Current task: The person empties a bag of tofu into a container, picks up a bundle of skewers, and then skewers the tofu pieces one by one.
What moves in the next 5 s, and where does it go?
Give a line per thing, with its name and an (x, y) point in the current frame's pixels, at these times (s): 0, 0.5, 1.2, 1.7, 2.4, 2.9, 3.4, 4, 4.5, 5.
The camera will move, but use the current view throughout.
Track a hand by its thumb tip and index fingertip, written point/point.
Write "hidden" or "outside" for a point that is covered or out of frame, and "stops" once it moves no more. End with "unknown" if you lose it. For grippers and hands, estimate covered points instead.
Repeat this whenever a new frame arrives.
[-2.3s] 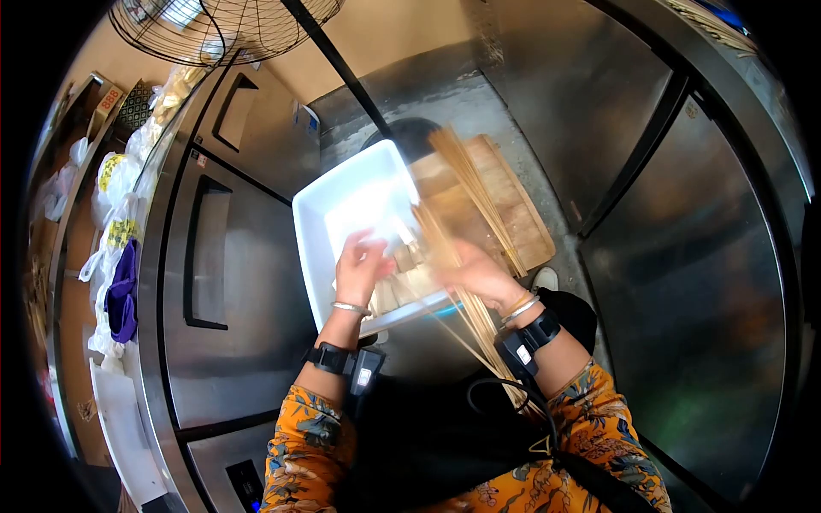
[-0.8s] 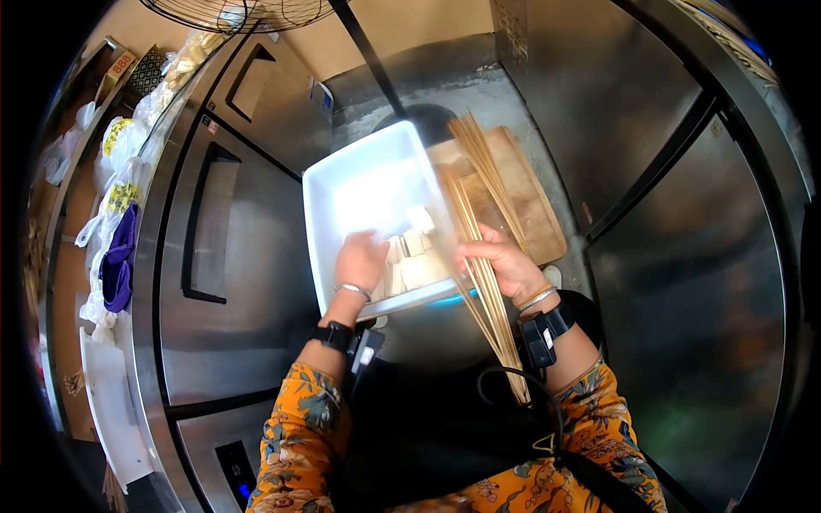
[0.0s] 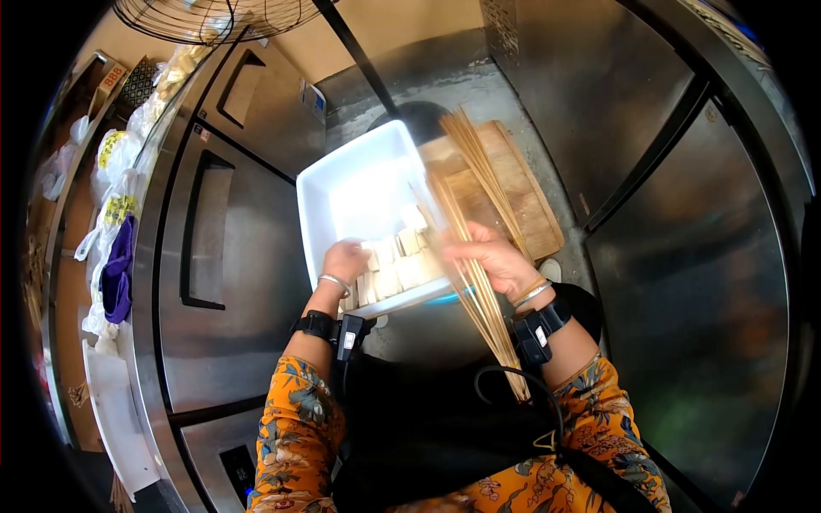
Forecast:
white tofu piece: (364, 254) (367, 224) (380, 197) (398, 207) (407, 227) (408, 228) (405, 231) (407, 236) (406, 235) hidden
white tofu piece: hidden hidden hidden hidden hidden (367, 242) (372, 223) (372, 204) (381, 205) (385, 205)
left hand: (368, 252)/(365, 245) (358, 214)/(361, 210) (369, 187)/(371, 179) (387, 195)/(388, 184) (375, 235)/(364, 226) (370, 248)/(367, 236) (362, 209)/(366, 204) (367, 196)/(366, 187) (374, 194)/(375, 183) (374, 195)/(377, 185)
right hand: (446, 245)/(442, 231) (436, 258)/(437, 247) (432, 261)/(434, 251) (434, 261)/(434, 247) (446, 245)/(445, 230) (447, 247)/(444, 231) (439, 255)/(437, 234) (437, 267)/(431, 244) stops

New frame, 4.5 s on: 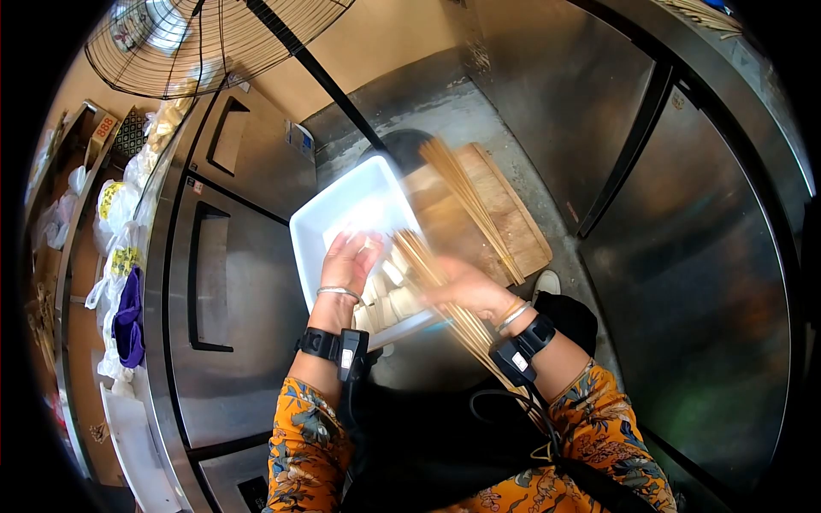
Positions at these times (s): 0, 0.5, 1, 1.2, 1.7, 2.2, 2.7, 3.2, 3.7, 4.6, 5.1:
white tofu piece: (367, 242) (370, 243) (383, 249) (389, 253) (391, 266) (389, 266) (390, 269) (390, 271) (390, 272) hidden hidden
white tofu piece: hidden hidden hidden hidden (362, 269) (343, 258) (346, 251) (357, 240) (364, 237) (387, 251) hidden
left hand: (359, 234)/(359, 222) (358, 235)/(361, 224) (373, 238)/(375, 229) (379, 242)/(381, 233) (379, 281)/(366, 276) (343, 257)/(345, 249) (353, 250)/(352, 240) (347, 237)/(348, 228) (355, 234)/(355, 221) (383, 247)/(381, 235) (399, 316)/(398, 300)
right hand: (421, 299)/(414, 279) (421, 299)/(413, 276) (422, 296)/(414, 274) (420, 295)/(413, 272) (430, 274)/(426, 261) (429, 277)/(424, 261) (424, 281)/(424, 266) (417, 289)/(416, 274) (417, 293)/(413, 276) (419, 291)/(414, 274) (424, 283)/(420, 262)

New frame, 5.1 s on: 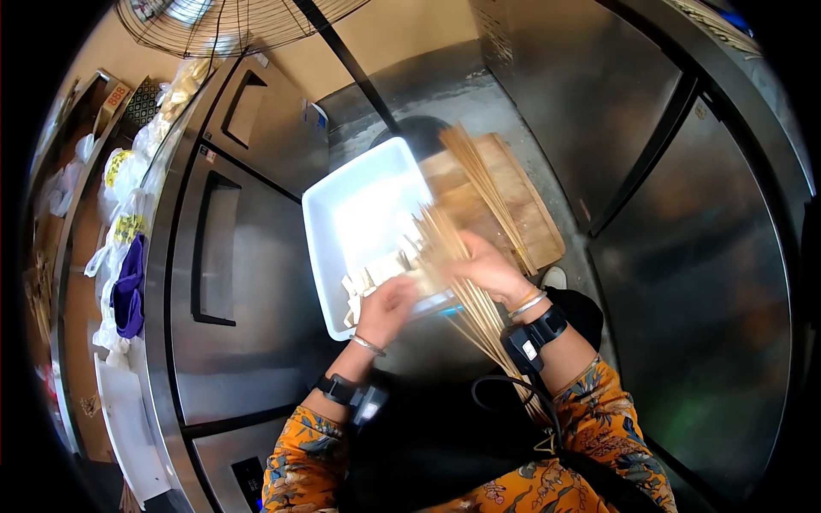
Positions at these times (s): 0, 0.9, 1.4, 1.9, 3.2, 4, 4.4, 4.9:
bundle of bamboo skewers: (477, 305) (471, 303) (467, 305) (510, 279) (496, 288) (500, 291) (497, 291) (490, 292)
white tofu piece: hidden hidden hidden hidden (431, 241) (434, 242) (431, 239) (409, 200)
left hand: (412, 298)/(411, 282) (429, 278)/(425, 274) (420, 258)/(430, 258) (474, 224)/(491, 226) (434, 248)/(429, 237) (435, 252)/(432, 239) (439, 247)/(434, 240) (398, 197)/(397, 189)
right hand: (442, 265)/(439, 244) (434, 266)/(424, 252) (430, 261)/(416, 245) (489, 219)/(477, 204) (462, 233)/(456, 223) (465, 236)/(459, 223) (460, 237)/(455, 228) (452, 246)/(453, 232)

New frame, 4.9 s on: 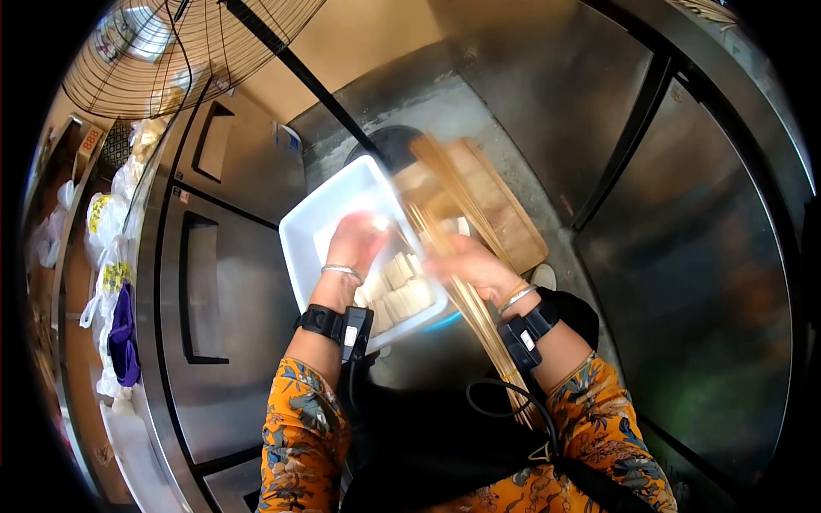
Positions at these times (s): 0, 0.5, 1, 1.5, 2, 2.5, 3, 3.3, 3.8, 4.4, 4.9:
white tofu piece: (380, 222) (377, 213) (366, 218) (368, 218) (367, 214) (373, 221) (388, 229) (395, 236) (411, 229) stops
white tofu piece: hidden hidden hidden hidden hidden hidden hidden hidden hidden (405, 261) (367, 220)
left hand: (369, 220)/(367, 211) (365, 201)/(370, 194) (357, 210)/(366, 201) (367, 217)/(367, 210) (355, 206)/(360, 208) (365, 208)/(367, 202) (377, 216)/(378, 211) (385, 222)/(386, 216) (397, 243)/(395, 237) (416, 270)/(408, 262) (359, 225)/(359, 213)
right hand: (426, 266)/(426, 250) (424, 268)/(427, 258) (424, 269)/(426, 256) (423, 272)/(425, 259) (421, 275)/(423, 263) (419, 276)/(423, 264) (422, 274)/(424, 262) (423, 273)/(423, 259) (436, 259)/(438, 246) (445, 257)/(439, 248) (435, 264)/(436, 243)

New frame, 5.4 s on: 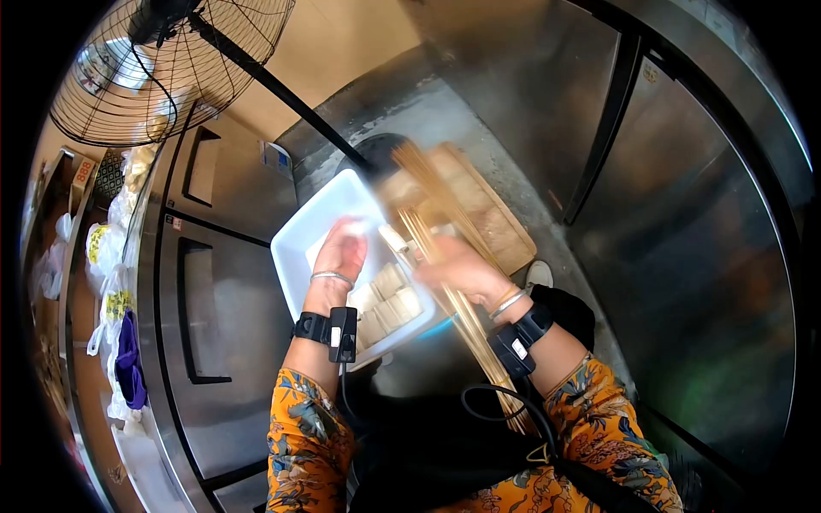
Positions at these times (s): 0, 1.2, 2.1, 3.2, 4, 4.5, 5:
white tofu piece: (357, 227) (377, 235) (371, 238) (385, 248) (401, 240) stops
white tofu piece: hidden hidden hidden hidden (390, 267) (370, 254) (369, 232)
left hand: (349, 219)/(350, 214) (366, 224)/(367, 208) (355, 225)/(357, 217) (372, 234)/(376, 226) (399, 271)/(388, 266) (366, 252)/(366, 245) (359, 224)/(361, 219)
right hand: (418, 276)/(418, 254) (418, 278)/(418, 263) (419, 278)/(419, 262) (418, 278)/(417, 261) (429, 268)/(426, 252) (428, 269)/(424, 250) (424, 271)/(429, 242)

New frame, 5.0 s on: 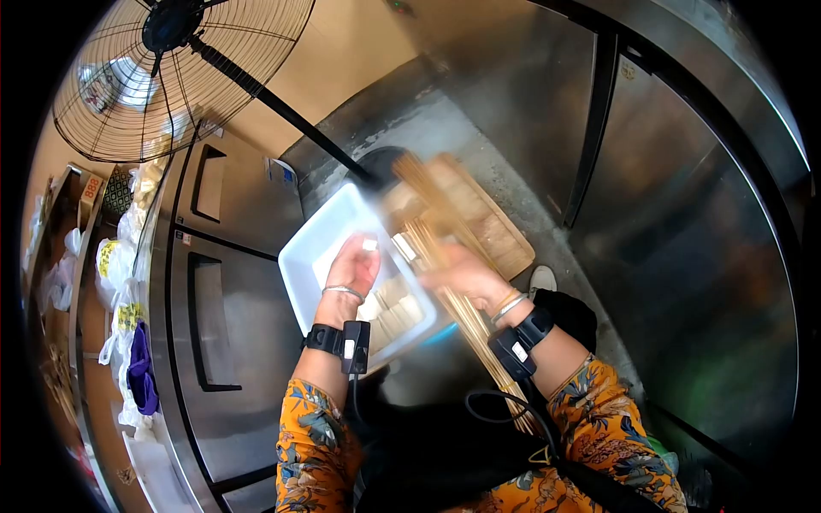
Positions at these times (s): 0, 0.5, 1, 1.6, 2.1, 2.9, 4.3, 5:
white tofu piece: (369, 244) (376, 237) (376, 232) (405, 252) (402, 250) hidden hidden hidden
white tofu piece: hidden hidden hidden hidden (399, 282) (362, 254) (383, 234) (403, 248)
left hand: (359, 236)/(362, 231) (366, 231)/(366, 222) (381, 234)/(380, 226) (375, 248)/(375, 242) (403, 285)/(398, 277) (351, 253)/(356, 246) (377, 228)/(376, 217) (387, 242)/(385, 231)
right hand: (422, 278)/(428, 251) (420, 283)/(421, 265) (420, 284)/(418, 268) (424, 275)/(428, 259) (427, 274)/(426, 256) (426, 274)/(425, 252) (421, 276)/(416, 256) (426, 275)/(431, 253)

